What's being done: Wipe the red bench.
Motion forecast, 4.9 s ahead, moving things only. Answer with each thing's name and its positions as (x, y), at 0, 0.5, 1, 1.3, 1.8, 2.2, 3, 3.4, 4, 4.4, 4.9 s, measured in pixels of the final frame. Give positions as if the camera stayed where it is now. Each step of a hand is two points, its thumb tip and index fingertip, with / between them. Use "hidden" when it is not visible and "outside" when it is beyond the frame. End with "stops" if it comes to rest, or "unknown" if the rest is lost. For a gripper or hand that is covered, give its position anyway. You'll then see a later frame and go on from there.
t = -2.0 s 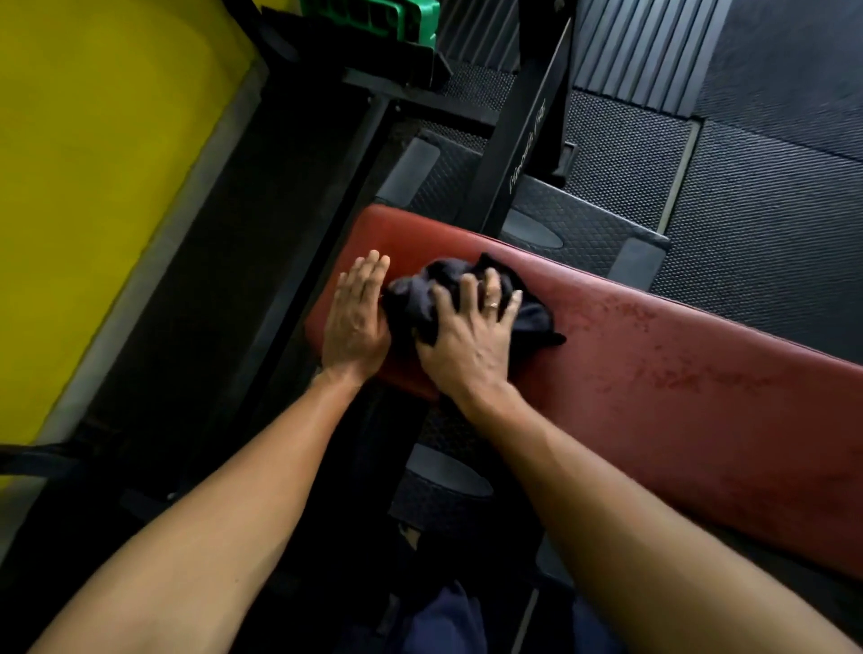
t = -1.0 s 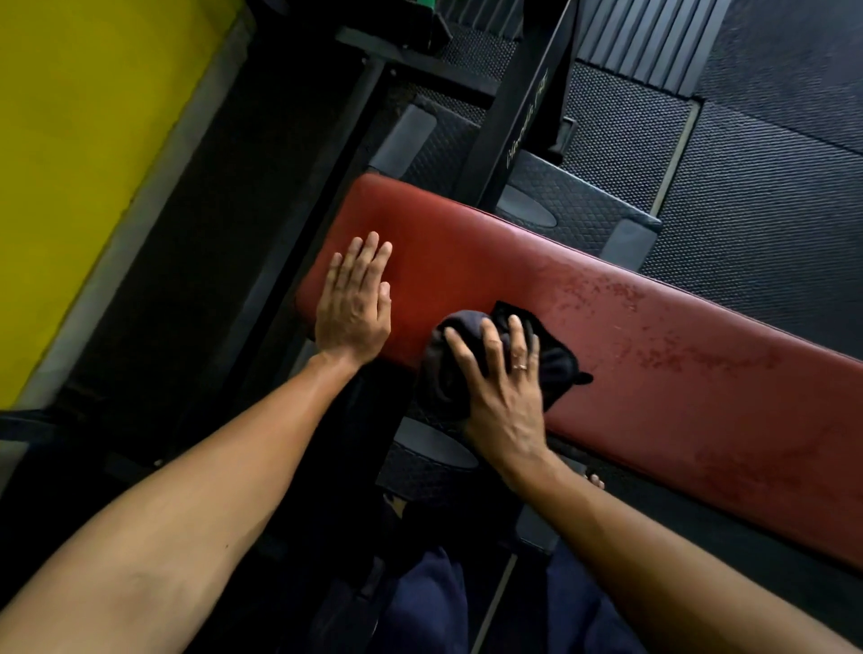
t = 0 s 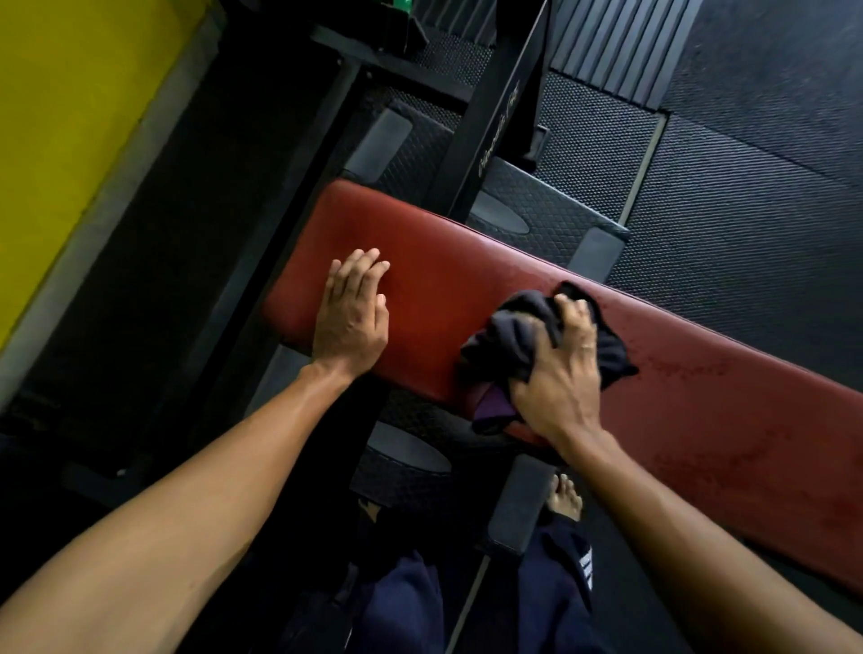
dark gray cleaning cloth: (537, 345) (542, 345) (543, 298) (547, 279) (524, 278) (534, 283) (545, 341) (597, 336) (537, 384) (618, 434) (652, 421)
left hand: (383, 295)/(385, 261) (433, 285)/(431, 248) (460, 270)/(452, 230) (459, 272)/(450, 231) (458, 270)/(449, 232) (457, 271)/(450, 232) (464, 277)/(460, 238) (483, 331)/(491, 292) (482, 334)/(492, 295) (483, 338)/(493, 296) (508, 336)/(515, 300)
right hand: (521, 363)/(534, 313) (529, 385)/(527, 325) (549, 326)/(543, 268) (505, 284)/(513, 247) (516, 256)/(524, 241) (491, 263)/(505, 241) (504, 385)/(509, 341) (534, 350)/(555, 311) (483, 410)/(512, 356) (565, 451)/(555, 397) (594, 441)/(614, 385)

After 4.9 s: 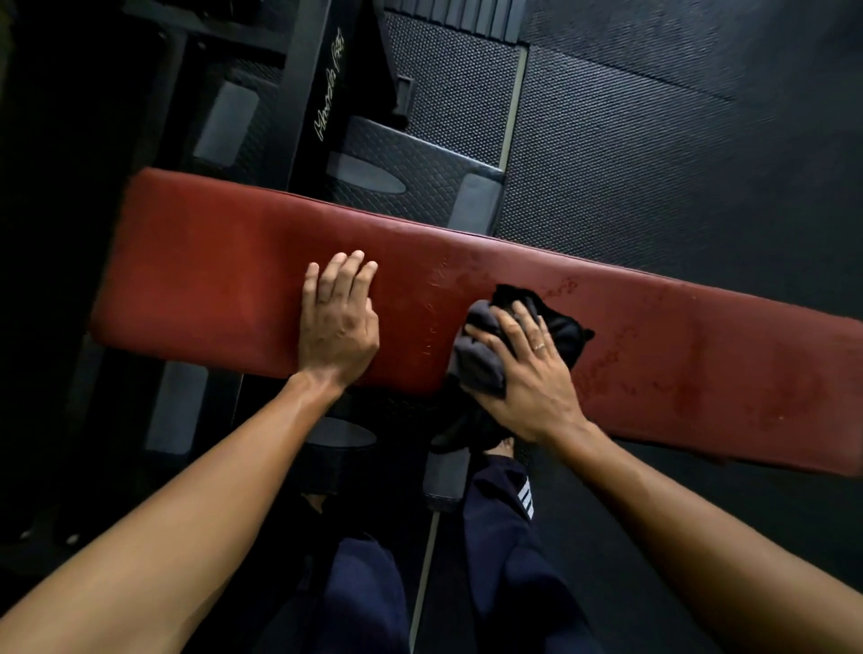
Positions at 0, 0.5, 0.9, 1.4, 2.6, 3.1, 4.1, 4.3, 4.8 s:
dark gray cleaning cloth: (512, 351) (515, 328) (495, 271) (470, 256) (522, 329) (529, 344) (618, 378) (577, 316) (610, 293)
left hand: (361, 300)/(362, 261) (414, 271)/(415, 236) (429, 257)/(427, 219) (425, 249)/(416, 219) (438, 280)/(435, 239) (464, 334)/(468, 292) (473, 342)/(469, 295) (484, 323)/(487, 286) (533, 277)/(535, 244)
right hand: (466, 381)/(474, 325) (487, 357)/(482, 297) (476, 298)/(475, 241) (438, 249)/(450, 214) (487, 369)/(488, 311) (489, 390)/(500, 331) (554, 387)/(591, 329) (523, 344)/(546, 287) (569, 314)/(579, 262)

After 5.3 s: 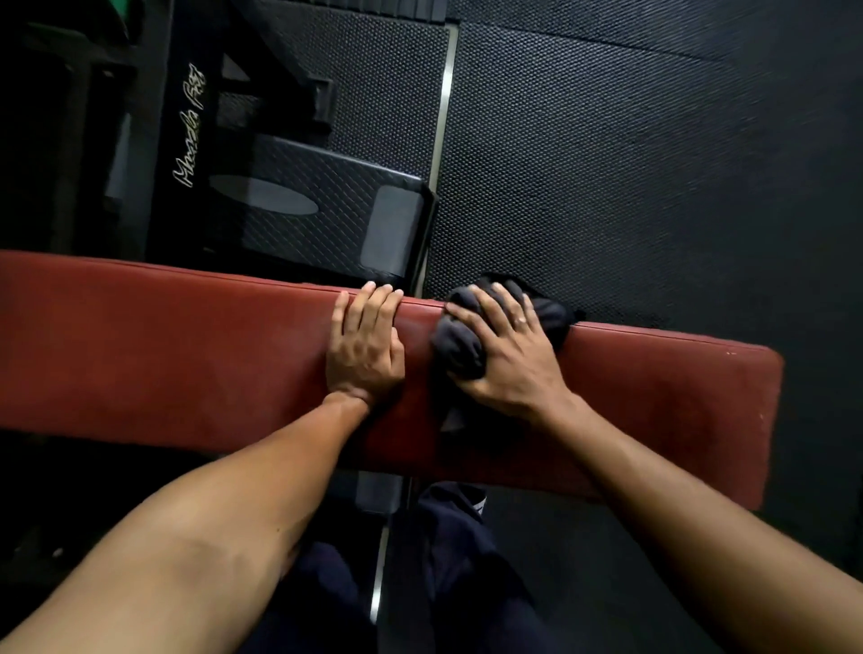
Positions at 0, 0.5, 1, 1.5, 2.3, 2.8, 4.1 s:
dark gray cleaning cloth: (489, 337) (521, 339) (539, 348) (533, 405) (531, 430) (581, 459) (557, 352)
left hand: (391, 330)/(390, 290) (390, 330)/(391, 289) (391, 330)/(392, 290) (392, 330)/(391, 292) (451, 406)/(446, 359) (452, 404)/(447, 358) (500, 360)/(506, 317)
right hand: (443, 366)/(449, 304) (489, 358)/(500, 299) (505, 358)/(522, 305) (498, 445)/(504, 382) (468, 453)/(501, 391) (527, 489)/(524, 436) (523, 390)/(527, 323)

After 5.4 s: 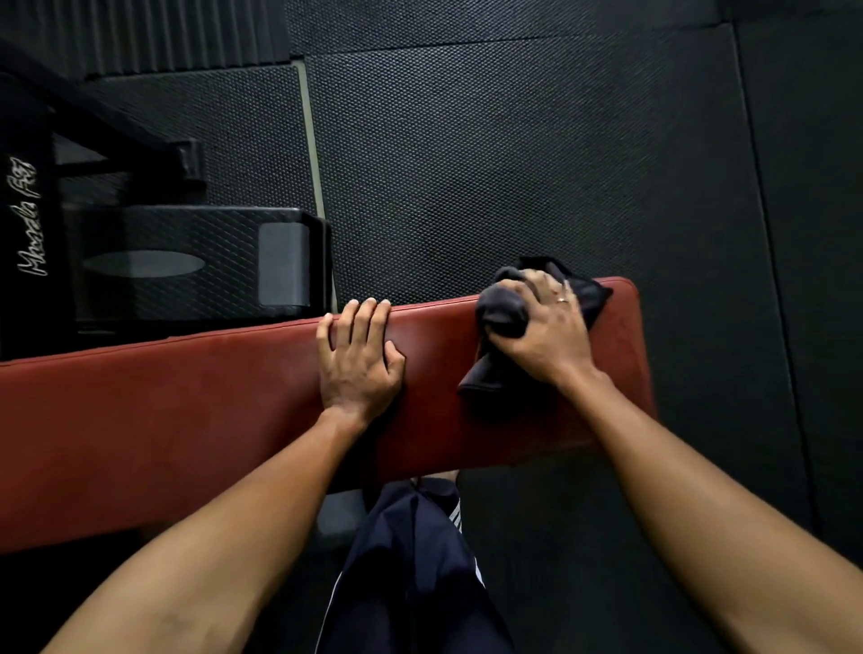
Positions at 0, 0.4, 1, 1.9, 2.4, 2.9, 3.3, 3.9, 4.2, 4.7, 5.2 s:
dark gray cleaning cloth: (523, 320) (496, 375) (521, 404) (598, 380) (624, 407) (627, 407) (615, 321) (605, 309) (585, 287) (602, 296) (598, 289)
left hand: (388, 346)/(377, 305) (429, 325)/(422, 298) (440, 330)/(424, 297) (534, 309)/(523, 281) (545, 307)/(534, 284) (545, 309)/(532, 285) (537, 308)/(524, 284) stops
right hand: (485, 331)/(497, 289) (455, 408)/(471, 351) (489, 433)/(507, 374) (538, 379)/(582, 347) (623, 387)/(657, 385) (600, 389)/(646, 379) (577, 317)/(619, 285) (555, 324)/(577, 283) (549, 280)/(567, 267) (585, 285)/(617, 265) (574, 277)/(608, 259)

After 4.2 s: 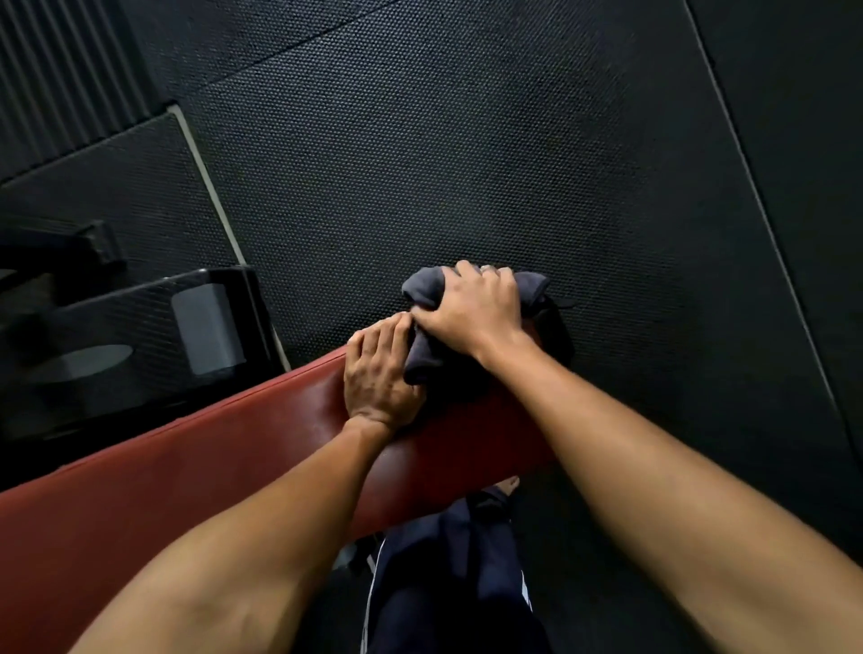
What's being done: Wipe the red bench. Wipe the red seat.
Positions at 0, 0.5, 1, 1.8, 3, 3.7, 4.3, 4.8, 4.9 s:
dark gray cleaning cloth: (465, 307) (482, 316) (481, 305) (542, 384) hidden hidden hidden hidden hidden
left hand: (414, 353)/(399, 321) (413, 347)/(403, 318) (414, 348)/(404, 319) (432, 360)/(416, 319) unknown
right hand: (415, 316)/(446, 285) (456, 311)/(496, 273) (446, 302)/(488, 266) (515, 407)/(547, 312) unknown

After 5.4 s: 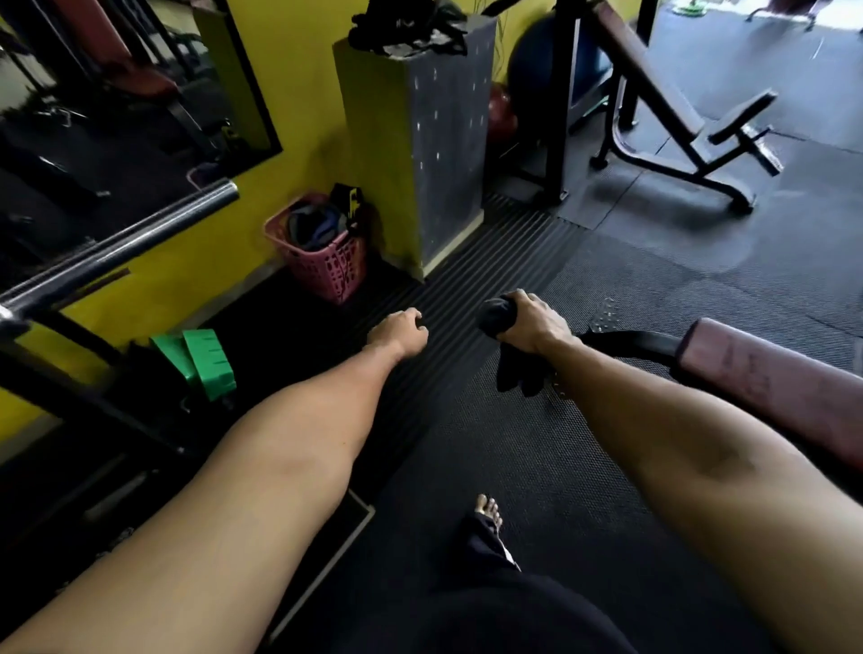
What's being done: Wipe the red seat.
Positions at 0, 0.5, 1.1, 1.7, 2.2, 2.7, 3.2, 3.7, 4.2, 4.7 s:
dark gray cleaning cloth: (510, 340) (532, 218) (581, 137) (658, 90) (727, 71) (835, 74) outside outside outside outside
left hand: (424, 324)/(420, 313) (469, 207)/(466, 204) (535, 113)/(537, 114) (620, 72)/(622, 76) (702, 41)/(707, 45) (812, 39)/(822, 43) outside outside outside outside
right hand: (495, 330)/(507, 294) (521, 211)/(530, 188) (572, 127)/(591, 114) (651, 81)/(671, 73) (727, 61)/(755, 52) (834, 64)/outside outside outside outside outside

